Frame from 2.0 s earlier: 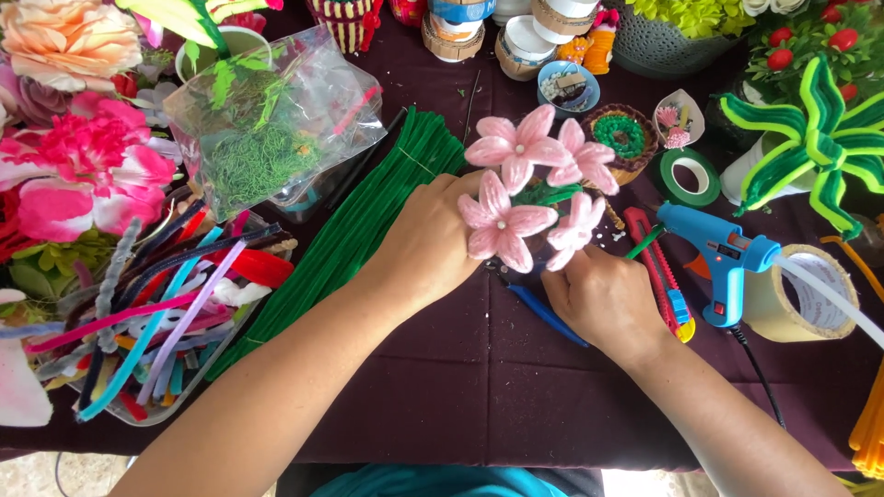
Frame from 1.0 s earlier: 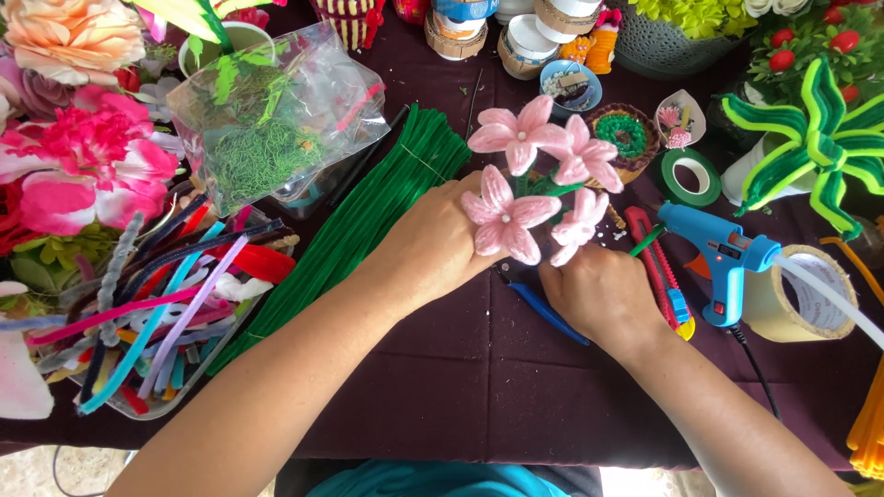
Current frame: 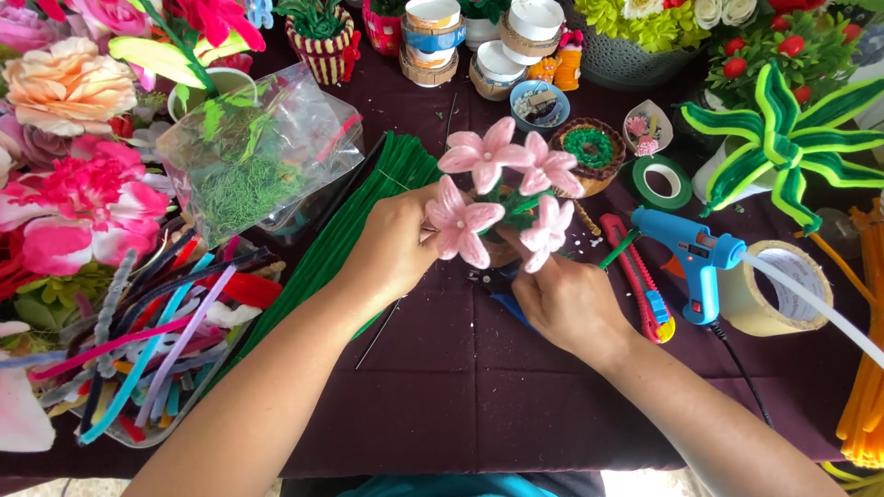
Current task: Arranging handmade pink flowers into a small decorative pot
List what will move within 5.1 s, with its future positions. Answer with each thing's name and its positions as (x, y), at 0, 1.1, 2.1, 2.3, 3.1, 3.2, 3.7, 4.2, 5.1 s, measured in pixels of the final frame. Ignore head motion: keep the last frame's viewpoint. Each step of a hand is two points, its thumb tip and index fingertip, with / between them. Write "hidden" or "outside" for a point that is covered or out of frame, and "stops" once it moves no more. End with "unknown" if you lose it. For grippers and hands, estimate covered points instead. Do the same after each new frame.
pink pipe-cleaner flowers in small woven pot: (503, 197) (515, 202) (465, 184) (453, 195) (483, 217) (480, 203) (481, 216) (472, 208) (465, 208)
left hand: (457, 222)/(455, 219) (477, 235)/(475, 207) (437, 182)/(496, 185) (432, 197)/(483, 204) (430, 220)/(440, 240) (413, 196)/(440, 219) (482, 141)/(523, 166) (523, 190)/(504, 161) (500, 154)/(533, 176)
right hand: (518, 269)/(535, 283) (497, 253)/(513, 223) (527, 198)/(493, 188) (541, 206)/(494, 207) (531, 221)/(501, 208) (526, 217)/(504, 208) (537, 229)/(532, 223) (529, 222)/(519, 213) (585, 168)/(577, 160)

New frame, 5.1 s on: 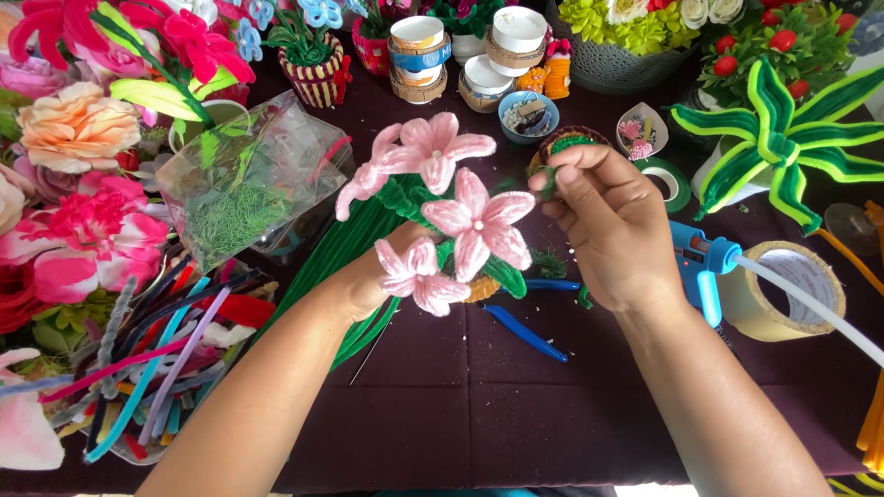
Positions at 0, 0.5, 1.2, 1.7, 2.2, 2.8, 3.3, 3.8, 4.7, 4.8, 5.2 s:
pink pipe-cleaner flowers in small woven pot: (442, 224) (444, 229) (464, 293) (461, 295) (425, 238) (467, 260) (457, 230) (453, 193) (467, 172) (469, 164) (476, 156)
small pinch of green moss: (541, 181) (521, 199) (499, 202) (485, 205) hidden hidden hidden hidden hidden hidden hidden
left hand: (478, 168)/(500, 191) (459, 222)/(494, 249) (487, 264)/(496, 254) (451, 282)/(479, 243) (427, 225)/(481, 224) (441, 239)/(487, 194) (454, 245)/(444, 278) (454, 216)/(460, 215) (441, 203)/(439, 180) (441, 209)/(437, 181) (430, 208)/(429, 161)
right hand: (556, 179)/(547, 172) (538, 189)/(524, 187) (480, 233)/(470, 232) (506, 201)/(498, 191) (539, 220)/(490, 204) (491, 267)/(474, 221) (533, 230)/(492, 227) (536, 204)/(494, 185) (474, 241)/(477, 217) (470, 232)/(502, 183) (471, 229)/(553, 146)

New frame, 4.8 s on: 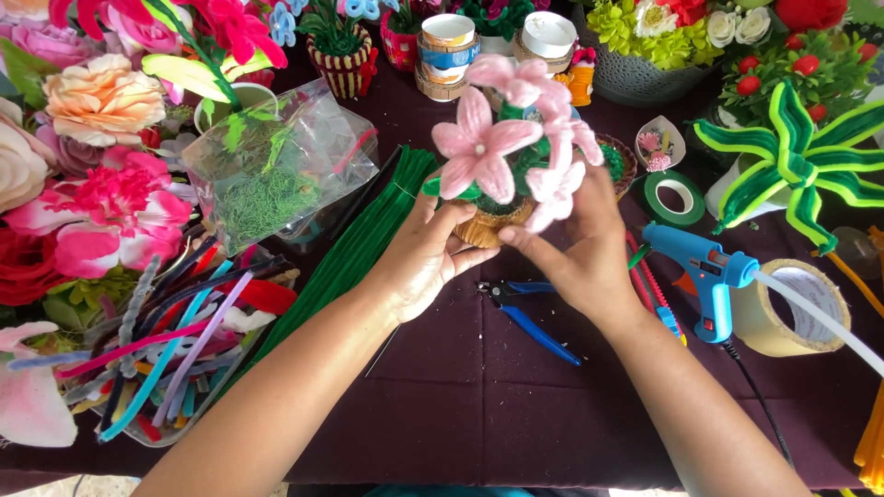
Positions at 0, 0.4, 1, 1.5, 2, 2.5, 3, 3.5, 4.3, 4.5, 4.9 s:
pink pipe-cleaner flowers in small woven pot: (506, 166) (514, 158) (470, 230) (465, 227) (469, 223) (469, 219) (468, 223) (457, 234) (461, 219) stops
left hand: (474, 208)/(467, 180) (466, 207)/(461, 160) (440, 265)/(463, 214) (373, 250)/(442, 244) (370, 224)/(444, 261) (420, 156)/(531, 188) (363, 196)/(426, 208) (375, 230)/(425, 235) (422, 192)/(473, 197) (424, 191)/(469, 193) (422, 211)/(462, 217)
right hand: (503, 233)/(538, 186) (504, 231)/(590, 153) (492, 289)/(539, 182) (485, 289)/(522, 189) (489, 284)/(498, 228) (496, 281)/(496, 227) (500, 288)/(504, 242) (496, 287)/(505, 239) (495, 272)/(472, 246) (493, 272)/(467, 248) (490, 271)/(462, 245)

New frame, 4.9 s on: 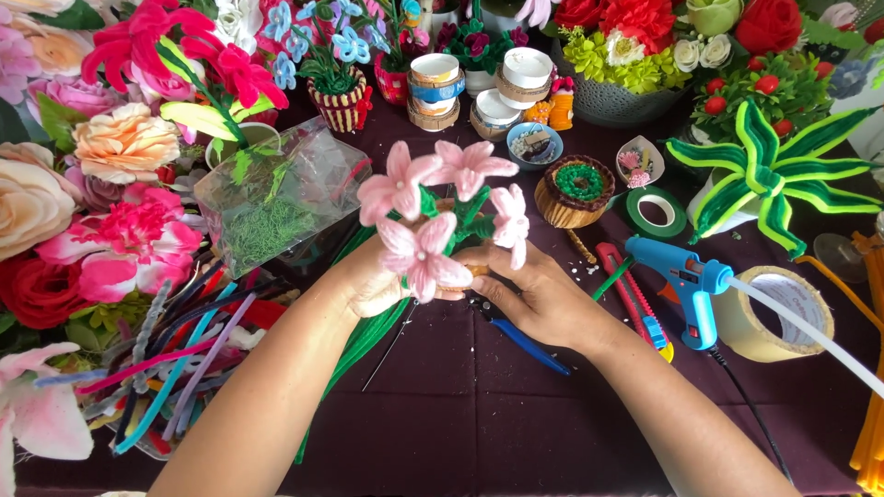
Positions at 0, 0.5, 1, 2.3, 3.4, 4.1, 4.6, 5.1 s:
pink pipe-cleaner flowers in small woven pot: (442, 228) (440, 237) (434, 228) (428, 106) (402, 113) stops
clear zip bag of green moss: (280, 195) (280, 195) (280, 195) (280, 195) (280, 195) (280, 195) (287, 171) (376, 209)
clump of green moss: hidden hidden hidden hidden (530, 276) (522, 251) (472, 233) (418, 180)
left hand: (412, 229)/(449, 233) (426, 264)/(415, 256) (430, 232)/(442, 231) (465, 285)/(471, 269) (465, 288)/(470, 269) (365, 243)/(311, 151) (319, 199)/(259, 127) (418, 237)/(348, 134)
right hand: (473, 281)/(447, 258) (477, 281)/(465, 238) (472, 274)/(498, 217) (410, 160)/(448, 125) (513, 206)/(502, 185) (525, 256)/(510, 242) (475, 231)/(461, 208) (423, 184)/(406, 170)

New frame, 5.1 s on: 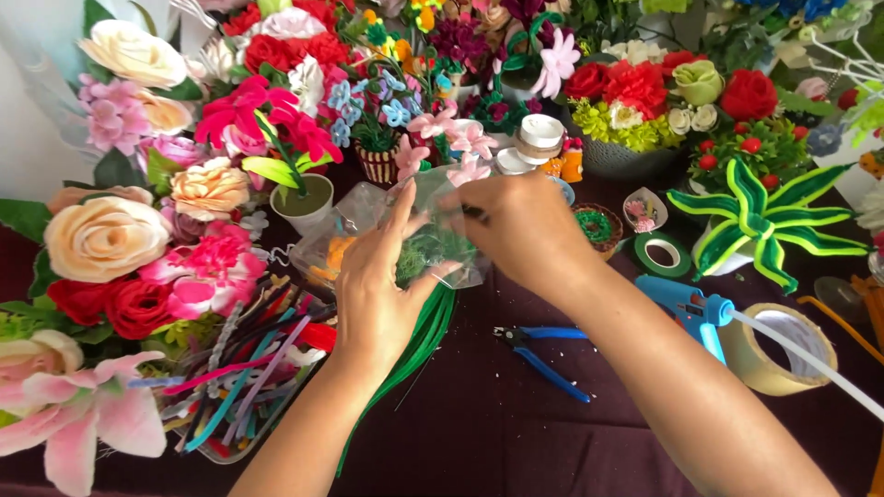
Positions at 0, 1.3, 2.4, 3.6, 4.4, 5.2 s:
brown woven pot with green center: (597, 228) hidden (521, 248) (456, 254) (484, 276) (487, 278)
clear zip bag of green moss: (431, 235) (382, 197) (332, 237) stops
short brown pipe-cleaner piece: hidden hidden hidden (514, 238) hidden (574, 272)
left hand: (458, 262)/(411, 178) (365, 229)/(376, 194) (495, 315)/(484, 201) (476, 287)/(437, 213) (487, 308)/(471, 235) (492, 320)/(469, 241)
right hand: (463, 219)/(450, 208) (512, 195)/(501, 195) (523, 282)/(529, 252) (520, 249)/(520, 239) (490, 253)/(494, 249) (484, 321)/(495, 279)

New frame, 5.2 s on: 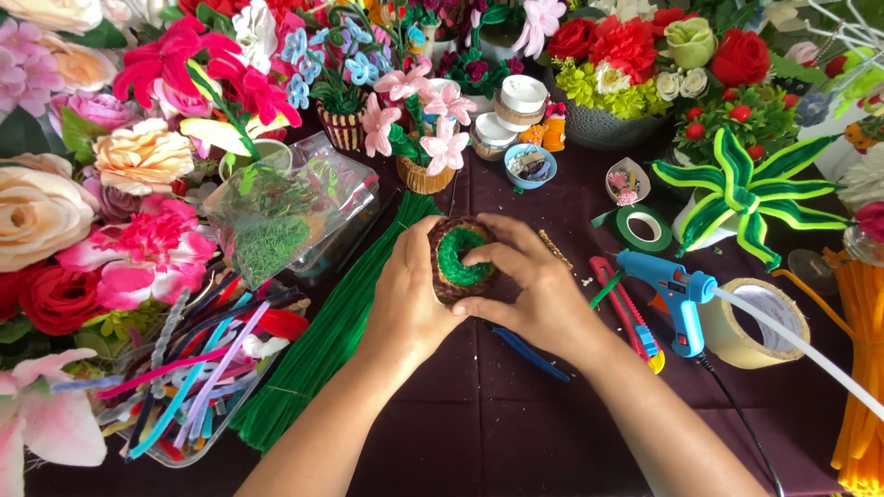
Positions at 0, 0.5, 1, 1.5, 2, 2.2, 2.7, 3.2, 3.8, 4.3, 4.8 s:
brown woven pot with green center: (461, 258) (468, 260) (471, 260) (489, 268) (488, 268) (488, 267) (567, 185) (574, 183) (582, 189) stops
left hand: (466, 302)/(441, 216) (470, 301)/(449, 218) (492, 307)/(460, 218) (500, 306)/(475, 226) (505, 302)/(474, 223) (506, 307)/(469, 217) (484, 315)/(467, 245) (493, 330)/(477, 274) (489, 341)/(469, 287) (489, 348)/(471, 293) (510, 414)/(484, 363)
right hand: (458, 305)/(469, 259) (456, 303)/(465, 265) (454, 319)/(479, 209) (457, 326)/(492, 218) (456, 307)/(472, 264) (459, 309)/(482, 237) (538, 207)/(580, 153) (559, 200)/(576, 172) (529, 217)/(520, 213) (448, 229)/(446, 229) (420, 260)/(386, 245)

